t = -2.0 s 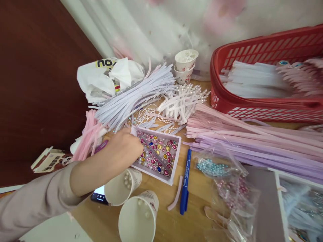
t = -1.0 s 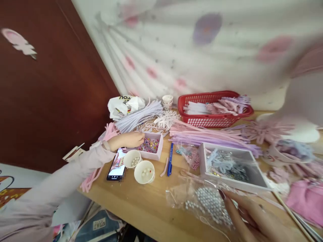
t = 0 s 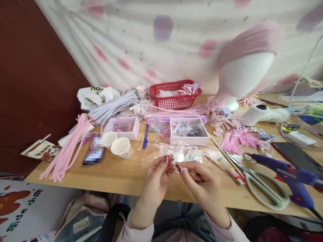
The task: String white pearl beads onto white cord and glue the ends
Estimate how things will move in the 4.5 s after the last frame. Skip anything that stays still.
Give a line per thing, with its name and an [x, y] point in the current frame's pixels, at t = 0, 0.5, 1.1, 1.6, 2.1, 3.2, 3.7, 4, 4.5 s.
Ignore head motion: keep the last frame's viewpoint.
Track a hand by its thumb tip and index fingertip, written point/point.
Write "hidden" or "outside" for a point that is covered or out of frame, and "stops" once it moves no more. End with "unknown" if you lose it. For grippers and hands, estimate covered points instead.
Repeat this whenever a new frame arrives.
white cord: [183, 168] [185, 175] [187, 175] [190, 177] [189, 171] [189, 174] stops
small shiny bead: [170, 159] [172, 165] [173, 164] [176, 167] [182, 174] [179, 174] stops
left hand: [169, 158]/[169, 156] [171, 163]/[171, 163] [174, 163]/[173, 163] [176, 166]/[175, 165] [179, 174]/[182, 171] [179, 174]/[178, 174] [180, 176]/[179, 176] [180, 177]/[179, 177] [179, 175]/[180, 174]
right hand: [180, 166]/[174, 167] [176, 171]/[176, 174] [177, 171]/[176, 173] [181, 173]/[181, 175] [185, 178]/[187, 183] [185, 178]/[180, 174] [186, 178]/[179, 175] [186, 179]/[180, 177] [185, 177]/[179, 177]

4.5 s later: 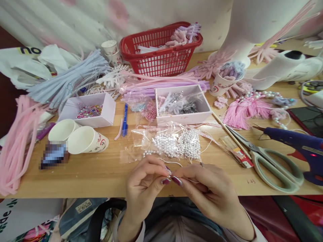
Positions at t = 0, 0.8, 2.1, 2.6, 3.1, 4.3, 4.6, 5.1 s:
white cord: [185, 173] [183, 174] [182, 166] [162, 165] [176, 178] [193, 170] [206, 172] hidden
left hand: [169, 177]/[169, 176] [160, 169]/[167, 175] [133, 169]/[129, 159] [100, 176]/[101, 173] [124, 186]/[127, 184] [164, 168]/[162, 170] [187, 180]/[195, 187] unknown
right hand: [178, 178]/[169, 180] [171, 177]/[168, 181] [247, 141]/[233, 138] [227, 124]/[222, 121] [206, 126]/[198, 129] [205, 177]/[203, 183] [226, 179]/[223, 181] unknown

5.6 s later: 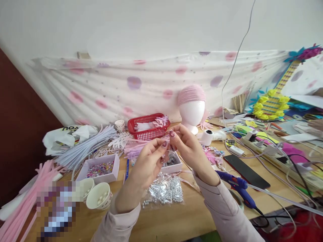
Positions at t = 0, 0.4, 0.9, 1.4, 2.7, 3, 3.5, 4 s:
white cord: [177, 153] [149, 152] [147, 157] [148, 158] [133, 178] [124, 171] [143, 164] [182, 161]
left hand: [173, 143]/[169, 144] [134, 124]/[131, 126] [92, 129]/[90, 129] [89, 132]/[88, 131] [96, 129]/[94, 126] [98, 130]/[94, 127] [83, 132]/[75, 130] [126, 122]/[150, 123]
right hand: [169, 135]/[168, 136] [159, 162]/[158, 169] [174, 167]/[177, 175] [182, 173]/[184, 179] [175, 172]/[171, 162] [124, 184]/[124, 190] [184, 183]/[187, 199] [198, 170]/[207, 194]

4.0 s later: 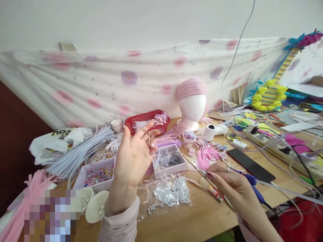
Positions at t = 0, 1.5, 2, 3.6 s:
white cord: [189, 161] [189, 174] stops
left hand: [124, 123]/[152, 123] [191, 174]/[191, 180] [191, 173]/[189, 182] [190, 173]/[187, 183]
right hand: [209, 172]/[219, 196] [191, 172]/[190, 174] stops

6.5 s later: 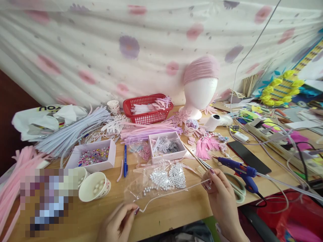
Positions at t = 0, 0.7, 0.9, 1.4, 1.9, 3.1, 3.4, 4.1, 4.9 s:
white cord: [171, 193] [166, 194] [157, 199] [154, 198] [151, 199] [148, 203] stops
blue hot glue gun: [242, 170] [242, 170] [242, 170] [242, 170] [239, 167] [225, 201] [225, 202] [228, 202] [230, 199]
small shiny bead: [138, 210] [117, 214] stops
left hand: [135, 207]/[138, 211] [131, 210]/[136, 196] [187, 204]/[190, 190] [191, 197]/[194, 204] [189, 197]/[190, 197] [187, 197]/[187, 199] [187, 198]/[187, 200] [184, 197]/[188, 199] [182, 197]/[187, 199]
right hand: [210, 171]/[211, 178] [205, 184]/[203, 189] [204, 192]/[204, 199] [221, 189]/[220, 197] [231, 169]/[235, 165] [216, 209]/[229, 208] [217, 211]/[228, 207] [219, 210]/[230, 207] [221, 202]/[230, 204]

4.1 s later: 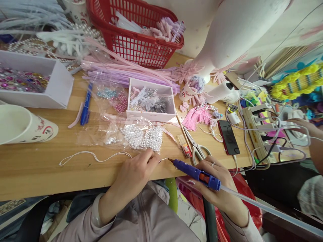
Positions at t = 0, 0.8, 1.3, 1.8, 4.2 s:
blue hot glue gun: [199, 175] [203, 174] [211, 175] [232, 147] [226, 147]
right hand: [186, 179]/[196, 177] [191, 173]/[197, 175] [199, 177]/[206, 180] [222, 144]/[218, 147] unknown

